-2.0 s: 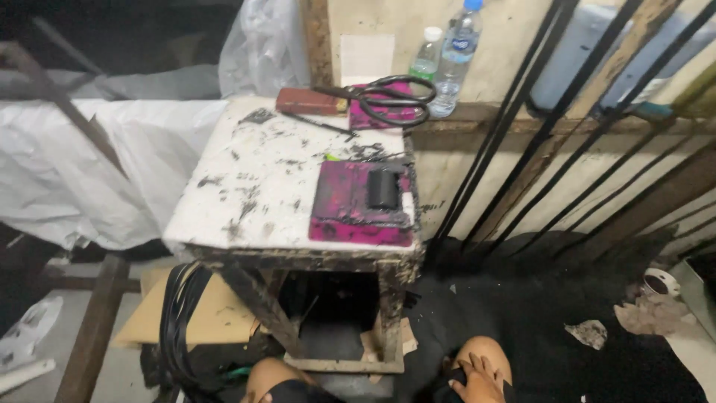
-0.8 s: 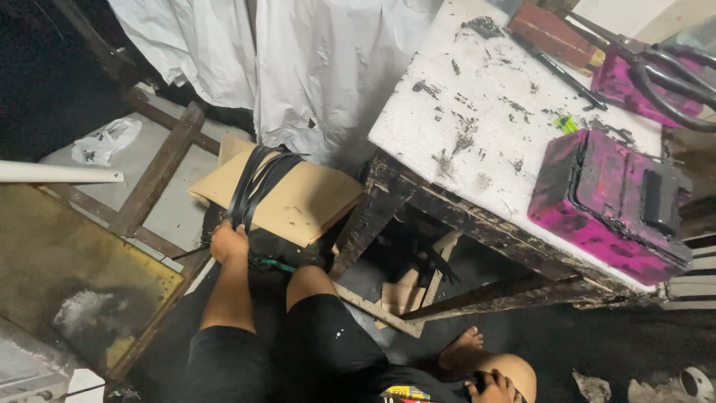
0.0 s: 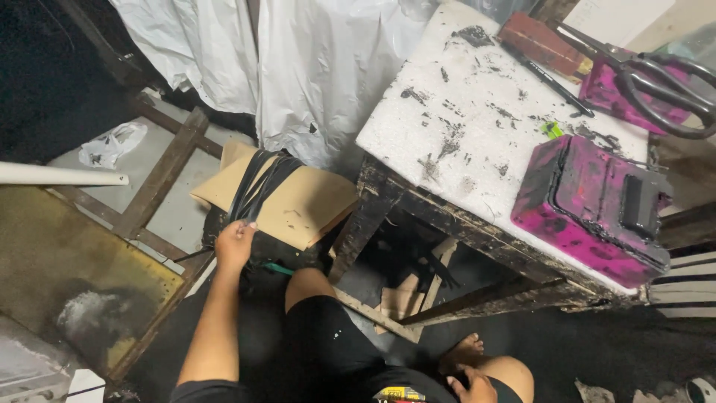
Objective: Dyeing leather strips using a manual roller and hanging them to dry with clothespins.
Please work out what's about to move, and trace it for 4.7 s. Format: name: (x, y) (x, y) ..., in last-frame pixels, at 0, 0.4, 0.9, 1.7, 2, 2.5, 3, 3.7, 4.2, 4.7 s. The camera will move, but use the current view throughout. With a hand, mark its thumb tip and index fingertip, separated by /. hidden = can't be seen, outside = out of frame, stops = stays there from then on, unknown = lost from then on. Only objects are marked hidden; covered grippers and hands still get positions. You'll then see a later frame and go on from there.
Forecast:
black leather strip: (257, 199) (311, 269) (355, 347) outside (650, 359) (649, 363) (595, 365) (294, 276) (468, 390) (458, 393)
left hand: (252, 225)/(247, 225) (279, 298)/(269, 302) (307, 340)/(309, 335) outside/(546, 398) (577, 357)/(573, 347) (593, 382)/(590, 369) outside unknown
right hand: (448, 375)/(457, 365) (384, 351)/(379, 322) (409, 374)/(388, 356) outside outside outside outside outside outside outside

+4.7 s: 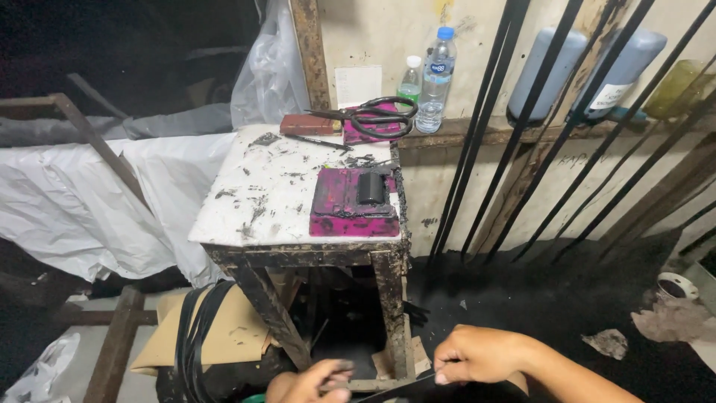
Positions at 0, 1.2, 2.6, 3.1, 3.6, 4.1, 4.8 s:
black leather strip: (397, 390) (369, 298) (251, 146) (251, 170) (244, 164) (205, 155) (161, 167)
left hand: (351, 379)/(352, 360) (275, 326)/(275, 323) (150, 191)/(146, 183) (160, 194)/(153, 185) (143, 195)/(135, 186) (93, 206)/(81, 193) (33, 236)/(30, 222)
right hand: (438, 382)/(447, 381) (478, 284)/(472, 276) (392, 174)/(392, 165) (382, 182)/(381, 174) (382, 180)/(377, 166) (373, 183)/(364, 173) (361, 189)/(341, 171)

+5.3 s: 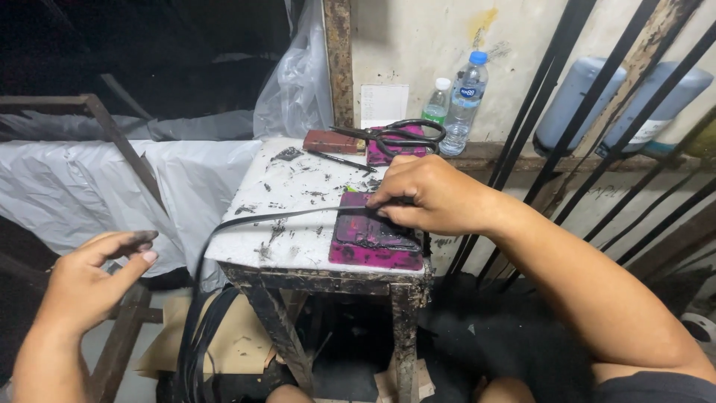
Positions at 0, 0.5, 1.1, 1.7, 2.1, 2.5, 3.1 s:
black leather strip: (229, 224) (321, 211) (364, 210) (396, 209) (410, 209) (419, 209) (447, 211)
left hand: (149, 255)/(148, 238) (324, 222)/(327, 201) (343, 214)/(349, 207) (369, 214)/(374, 204) stops
right hand: (379, 216)/(370, 210) (384, 213)/(376, 210) (403, 209)/(394, 209) (441, 208)/(436, 209) (478, 206)/(476, 208) (516, 212)/(513, 207) (610, 226)/(607, 218)

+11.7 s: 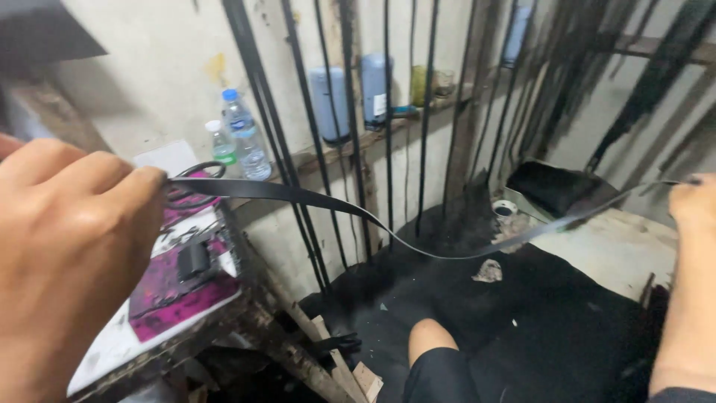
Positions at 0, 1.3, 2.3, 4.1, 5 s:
black leather strip: (420, 251) (542, 165) outside outside outside
left hand: (122, 151)/(126, 233) outside outside outside unknown
right hand: (685, 191)/(685, 184) (643, 259)/(626, 260) outside outside outside

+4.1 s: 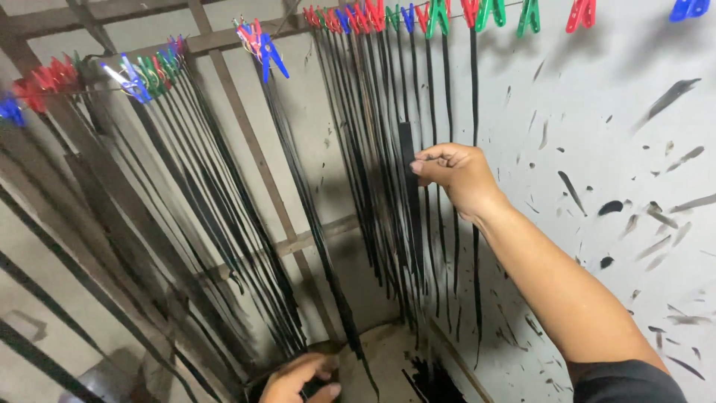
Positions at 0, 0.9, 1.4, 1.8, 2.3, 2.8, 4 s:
black leather strip: (415, 241) (437, 177) (443, 157) (457, 150) (458, 147) (459, 145) (434, 162)
green clothespin: (437, 18) (437, 18) (432, 8) (440, 17) (442, 23) (443, 25) (414, 9)
left hand: (343, 380)/(341, 366) (464, 41)/(425, 4) (414, 26)/(424, 0) outside/(408, 19) outside/(416, 18) outside/(418, 17) (348, 65)/(388, 21)
right hand: (415, 164)/(416, 161) (439, 113)/(439, 111) (446, 89)/(448, 88) (464, 72)/(463, 72) (464, 63)/(462, 62) (459, 64)/(459, 61) (421, 63)/(418, 49)

